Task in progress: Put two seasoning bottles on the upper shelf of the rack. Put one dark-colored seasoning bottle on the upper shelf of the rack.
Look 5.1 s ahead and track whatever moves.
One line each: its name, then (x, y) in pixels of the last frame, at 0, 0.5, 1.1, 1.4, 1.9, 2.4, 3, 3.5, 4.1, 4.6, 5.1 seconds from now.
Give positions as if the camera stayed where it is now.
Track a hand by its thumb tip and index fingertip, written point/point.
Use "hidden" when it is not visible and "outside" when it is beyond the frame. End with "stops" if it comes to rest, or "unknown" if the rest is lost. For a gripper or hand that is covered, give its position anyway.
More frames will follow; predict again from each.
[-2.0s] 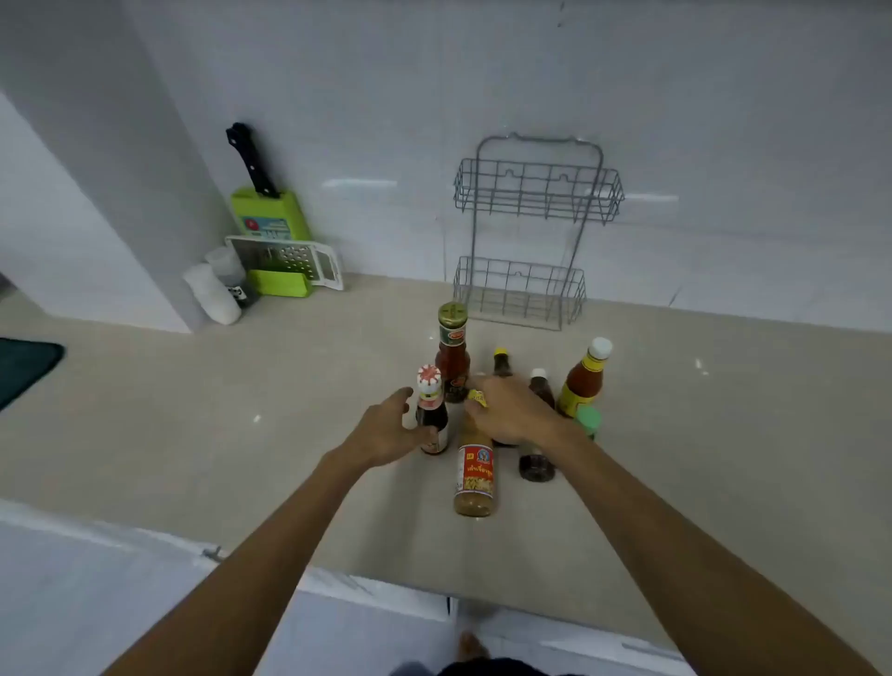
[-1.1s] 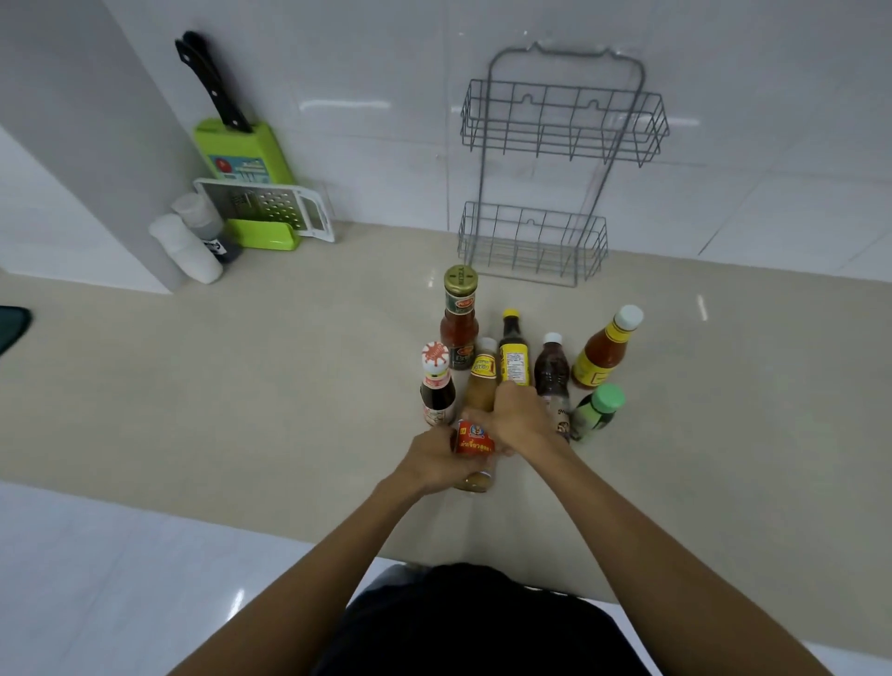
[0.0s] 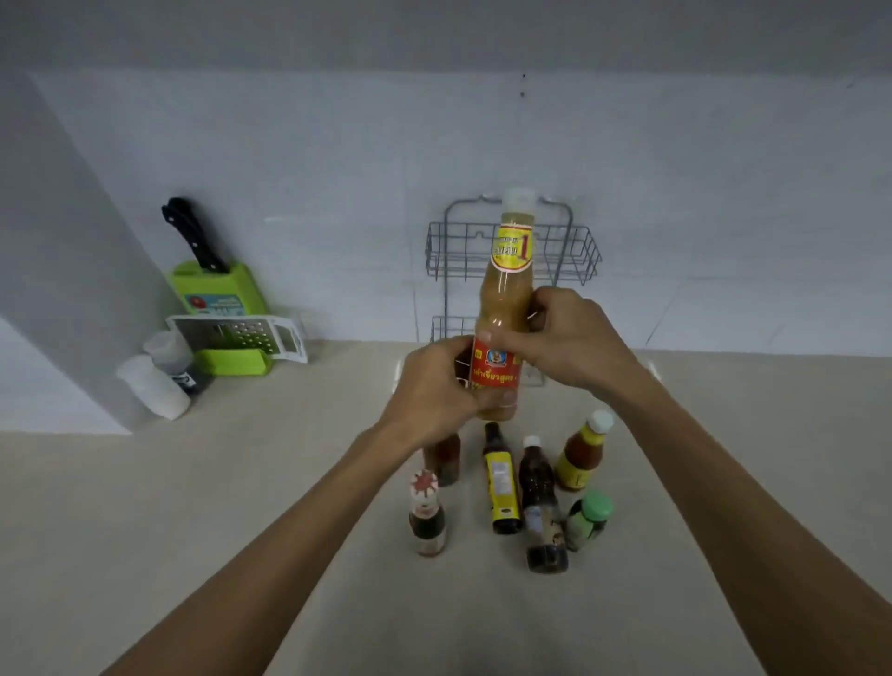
tall amber sauce bottle with red label: (505, 309) (460, 181) (451, 194) stops
dark sauce bottle with yellow cap and label: (500, 481) (500, 481) (500, 481) (500, 481) (501, 476) (493, 425) (487, 188) (480, 200) stops
dark brown plastic bottle with white cap: (541, 505) (541, 505) (541, 505) (541, 505) (541, 505) (541, 505) (541, 505) (541, 505) (541, 505) (544, 518) (520, 372)
left hand: (521, 398)/(498, 351) (459, 223)/(453, 198) (447, 233)/(439, 226) (446, 242)/(431, 217) (463, 366)/(473, 353) (470, 414)/(473, 394) (485, 237)/(483, 217) (457, 243)/(464, 235) (485, 344)/(487, 326) (495, 405)/(499, 386) (499, 389)/(492, 354)
right hand: (478, 331)/(506, 312) (438, 205)/(468, 175) (434, 213)/(457, 194) (458, 230)/(479, 211) (485, 441)/(498, 429) (481, 425)/(504, 419) (474, 207)/(498, 173) (475, 207)/(492, 190) (517, 369)/(523, 373) (534, 477)/(537, 467) (508, 360)/(534, 334)

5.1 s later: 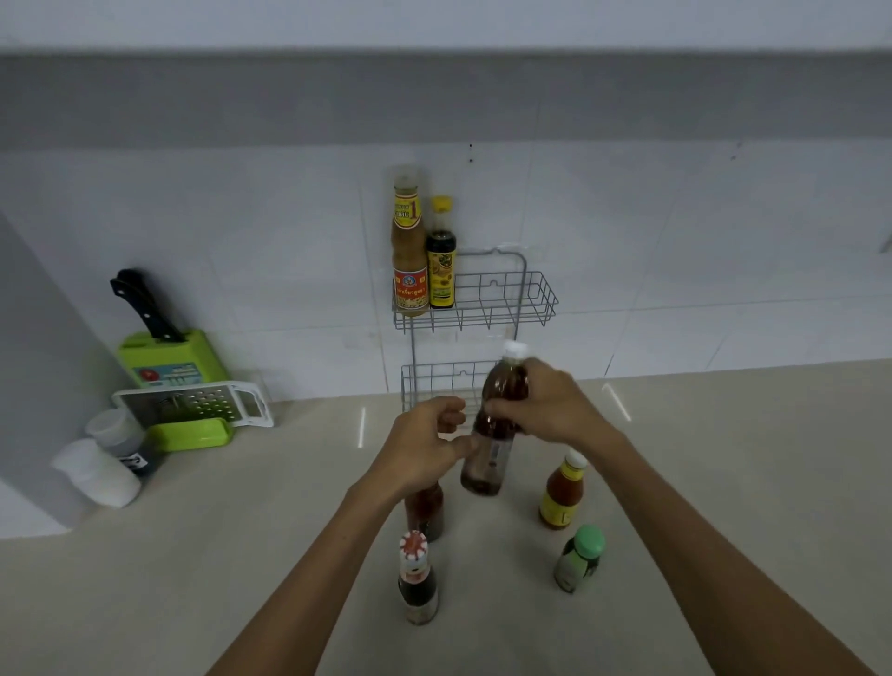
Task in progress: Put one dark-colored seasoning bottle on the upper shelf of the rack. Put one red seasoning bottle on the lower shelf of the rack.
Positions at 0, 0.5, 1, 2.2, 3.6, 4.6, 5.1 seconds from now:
dark brown plastic bottle with white cap: (496, 418) (484, 250) (470, 258) stops
red sauce bottle with gold lid: (425, 506) (425, 506) (425, 506) (425, 506) (391, 403) (427, 381) (413, 351)
left hand: (480, 439)/(468, 404) (483, 291)/(481, 260) (428, 298)/(444, 298) (372, 562)/(396, 507) (423, 420)/(413, 404) (453, 415)/(432, 381) (424, 382)/(414, 350)
right hand: (485, 408)/(506, 380) (460, 269)/(478, 247) (456, 276)/(479, 261) (396, 525)/(417, 524) (391, 320)/(414, 334) (411, 302)/(435, 309) (399, 356)/(416, 336)

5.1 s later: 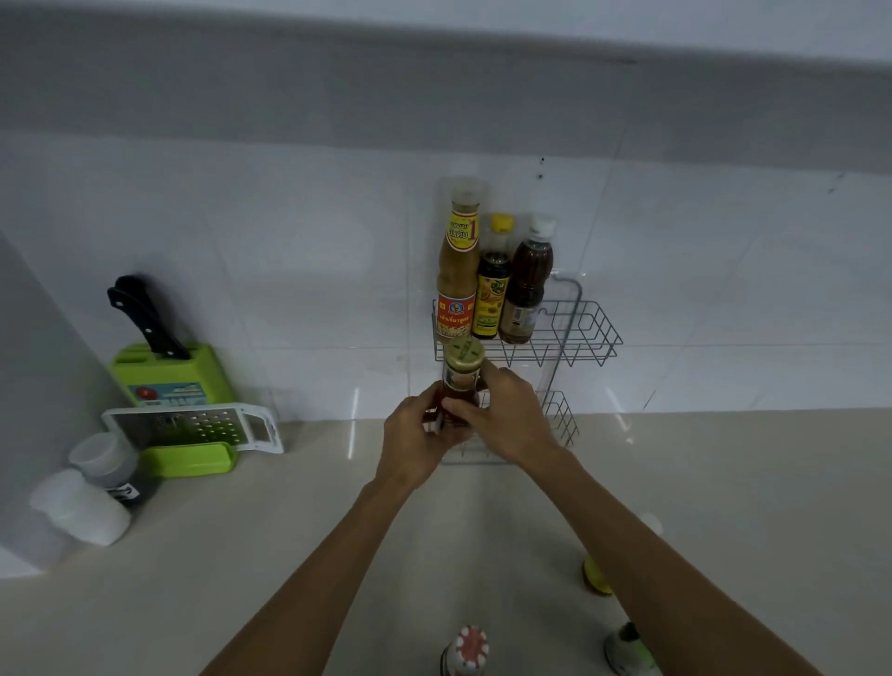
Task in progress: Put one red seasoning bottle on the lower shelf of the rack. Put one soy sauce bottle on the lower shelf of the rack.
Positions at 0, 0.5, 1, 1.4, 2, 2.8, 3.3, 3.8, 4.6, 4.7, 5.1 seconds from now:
soy sauce bottle with red and white cap: (466, 655) (466, 655) (466, 655) (466, 655) (473, 666) (484, 613) (497, 537) (502, 493) (486, 402) (483, 398) (476, 392)
left hand: (472, 430)/(460, 390) (417, 428)/(440, 395) (433, 405)/(444, 387) (405, 513)/(413, 472) outside (521, 675)/(511, 654) (506, 557)/(496, 527) (510, 557)/(495, 496) (445, 444)/(454, 425) (447, 438)/(456, 420) (444, 434)/(453, 419)
right hand: (446, 401)/(463, 375) (441, 413)/(451, 399) (437, 385)/(454, 375) (457, 436)/(469, 418) (460, 628)/(508, 625) (529, 523)/(563, 556) (553, 478)/(568, 502) (490, 461)/(527, 456) (474, 409)/(480, 384) (472, 409)/(479, 386) (471, 399)/(480, 381)

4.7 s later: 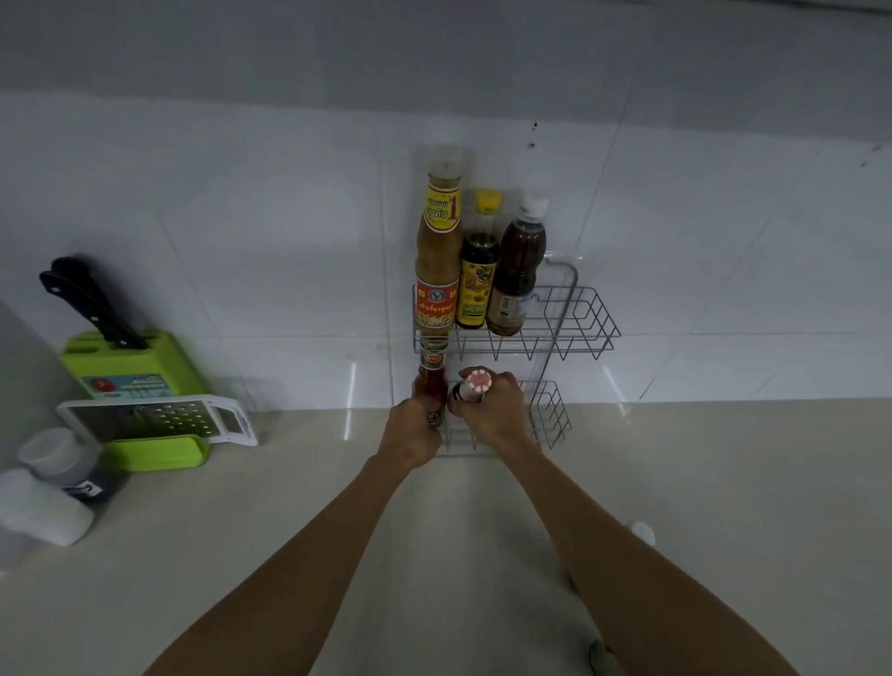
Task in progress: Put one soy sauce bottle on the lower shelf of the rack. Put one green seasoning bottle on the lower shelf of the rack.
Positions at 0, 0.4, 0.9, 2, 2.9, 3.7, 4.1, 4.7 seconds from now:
small bottle with green cap and label: (602, 659) (602, 659) (602, 659) (608, 641) outside (579, 616) (552, 653) (535, 503)
left hand: (428, 434)/(439, 414) (426, 429)/(436, 412) (455, 458)/(466, 437) outside outside (609, 659)/(593, 616) outside (558, 564)/(536, 505)
right hand: (456, 404)/(464, 379) (456, 391)/(466, 371) (480, 421)/(494, 404) (640, 593)/(660, 647) (592, 561)/(642, 644) (588, 542)/(609, 584) (571, 539)/(599, 591) (511, 462)/(560, 474)

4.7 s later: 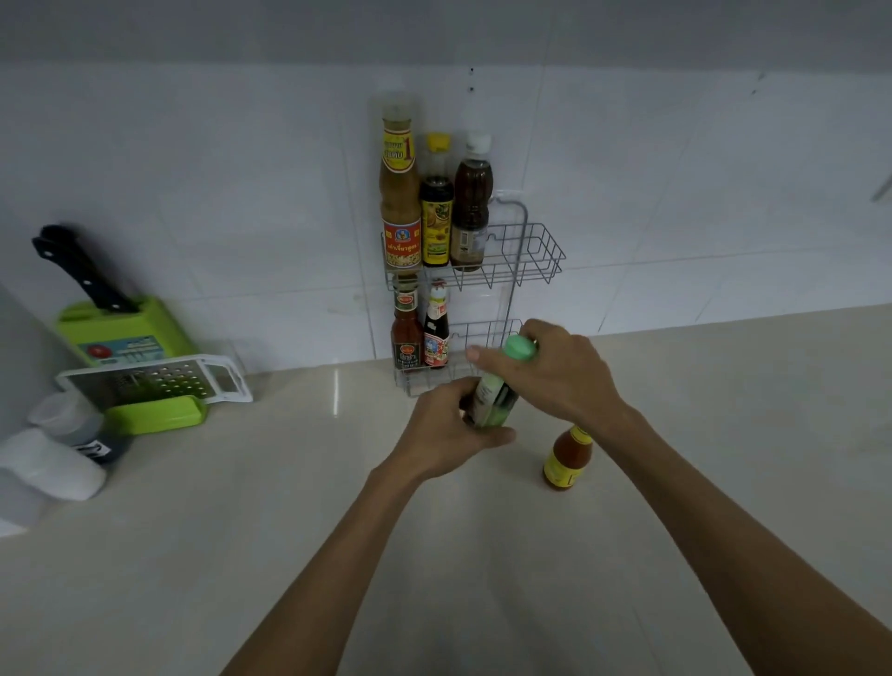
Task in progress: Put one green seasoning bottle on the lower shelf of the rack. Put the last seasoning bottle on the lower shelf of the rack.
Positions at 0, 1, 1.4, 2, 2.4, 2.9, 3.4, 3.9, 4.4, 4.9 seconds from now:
small bottle with green cap and label: (498, 386) (460, 331) stops
chili sauce bottle with white cap and yellow label: (569, 456) (569, 456) (569, 456) (561, 464) (506, 461) (493, 475) (488, 475) (503, 434) (492, 379) (488, 330)
left hand: (519, 429)/(501, 392) (429, 370)/(441, 359) (434, 370)/(449, 356) (549, 478)/(546, 434) (541, 515)/(550, 493) (535, 538)/(542, 512) (524, 537)/(535, 508) (555, 454)/(537, 430) (506, 416)/(493, 365) (459, 350)/(452, 344)
right hand: (473, 344)/(517, 361) (452, 331)/(465, 326) (467, 338)/(483, 325) (563, 420)/(587, 426) (548, 376)/(576, 402) (537, 384)/(580, 413) (534, 394)/(571, 413) (526, 333)/(545, 355) (487, 363)/(495, 351) (485, 314)/(493, 313)

